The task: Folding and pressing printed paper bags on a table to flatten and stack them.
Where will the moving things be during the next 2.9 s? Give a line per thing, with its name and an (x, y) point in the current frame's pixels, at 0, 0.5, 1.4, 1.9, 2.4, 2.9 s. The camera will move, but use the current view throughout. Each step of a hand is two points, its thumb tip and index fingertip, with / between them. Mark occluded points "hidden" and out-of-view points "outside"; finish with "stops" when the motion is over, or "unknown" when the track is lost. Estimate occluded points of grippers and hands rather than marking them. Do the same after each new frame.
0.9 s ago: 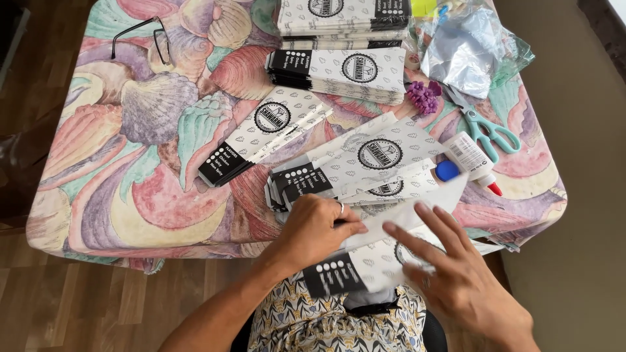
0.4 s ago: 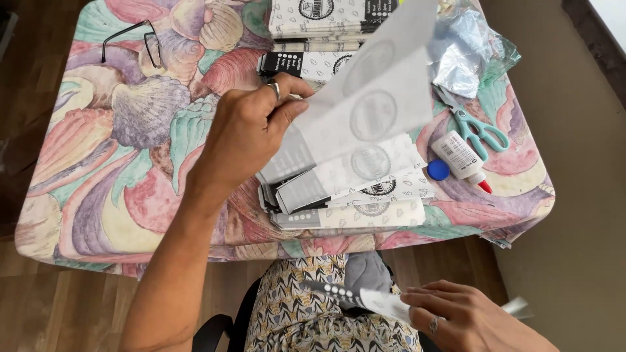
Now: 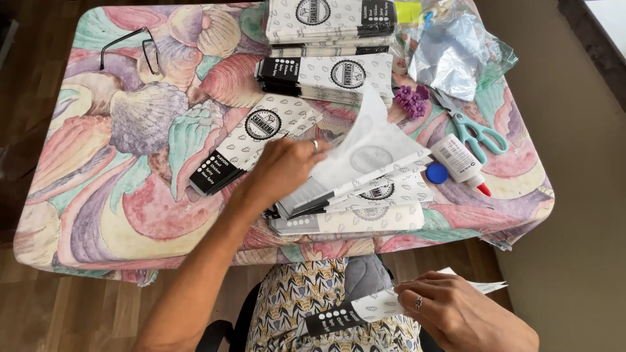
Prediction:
folded printed paper bag: (391, 304) (389, 276) (463, 173) stops
left hand: (321, 158)/(328, 148) (349, 210)/(339, 170) (341, 196)/(340, 171) (351, 204)/(345, 172) (349, 194)/(344, 174) (344, 189)/(343, 171)
right hand: (402, 306)/(409, 306) (398, 293)/(402, 293) (369, 219)/(363, 213) (373, 224)/(371, 203) (362, 227)/(365, 197) (386, 206)/(385, 186)

